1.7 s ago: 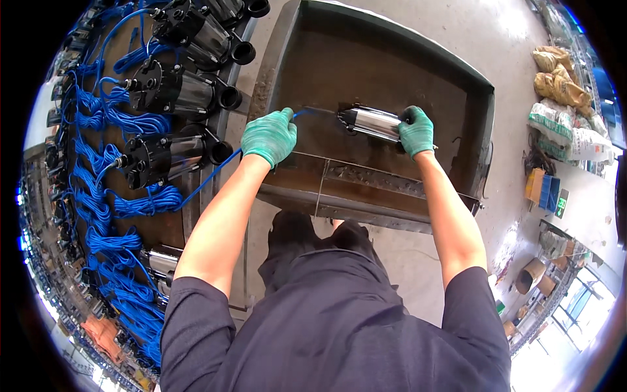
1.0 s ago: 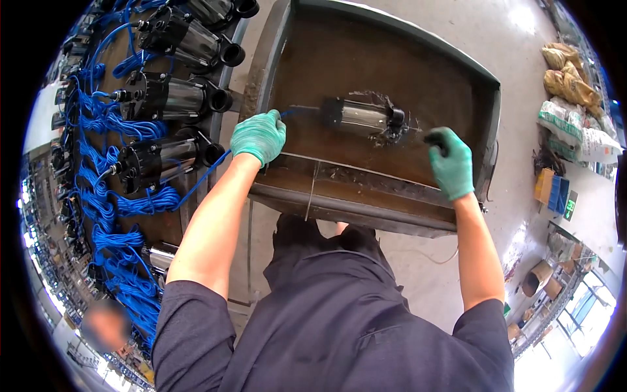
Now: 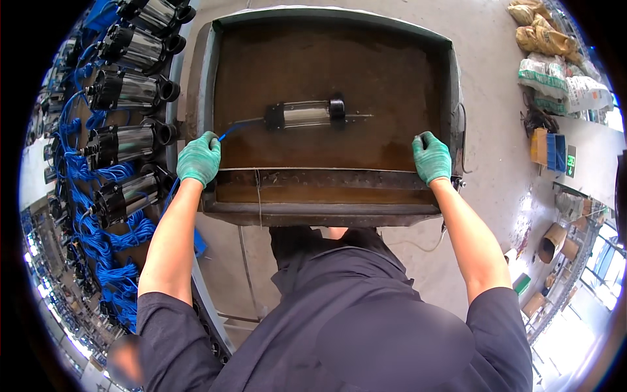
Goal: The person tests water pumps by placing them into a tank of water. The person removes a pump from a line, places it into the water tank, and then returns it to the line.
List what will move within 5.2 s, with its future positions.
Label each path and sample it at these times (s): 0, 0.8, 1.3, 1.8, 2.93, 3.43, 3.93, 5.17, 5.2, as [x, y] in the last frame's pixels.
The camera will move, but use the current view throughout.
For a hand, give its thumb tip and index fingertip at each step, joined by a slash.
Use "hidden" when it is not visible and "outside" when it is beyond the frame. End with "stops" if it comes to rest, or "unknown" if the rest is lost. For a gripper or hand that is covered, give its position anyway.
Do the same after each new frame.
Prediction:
right hand: [416, 137]/[420, 141] [416, 138]/[419, 142] [416, 137]/[419, 142] [416, 138]/[420, 142] [416, 137]/[420, 143] [416, 138]/[419, 142] [419, 140]/[419, 139] [353, 104]/[363, 93] [349, 103]/[360, 92]

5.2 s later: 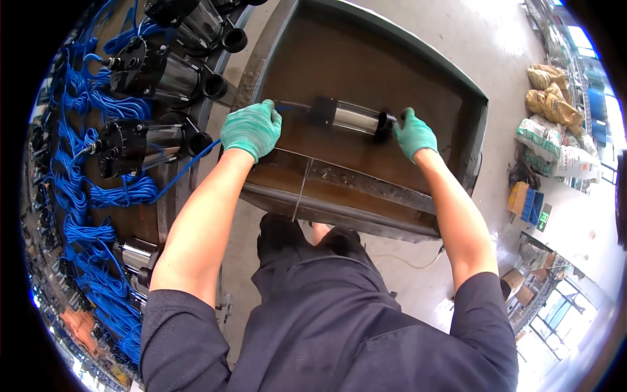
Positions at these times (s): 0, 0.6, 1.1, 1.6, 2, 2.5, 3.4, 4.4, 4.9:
steel and black water pump with blue cable: [354, 118] [352, 117] [382, 137] [358, 208] [343, 209] [330, 198] [339, 198] stops
left hand: [273, 112]/[266, 114] [273, 114]/[267, 113] [243, 88]/[251, 90] [119, 164]/[144, 150] [180, 219]/[186, 210] [220, 201]/[208, 190] [256, 183]/[252, 164] [257, 164]/[256, 168] [258, 158]/[260, 168]
right hand: [398, 124]/[407, 117] [385, 119]/[397, 107] [426, 141]/[434, 130] [410, 203]/[419, 190] [382, 214]/[394, 202] [360, 198]/[375, 183] [374, 192]/[380, 192] stops

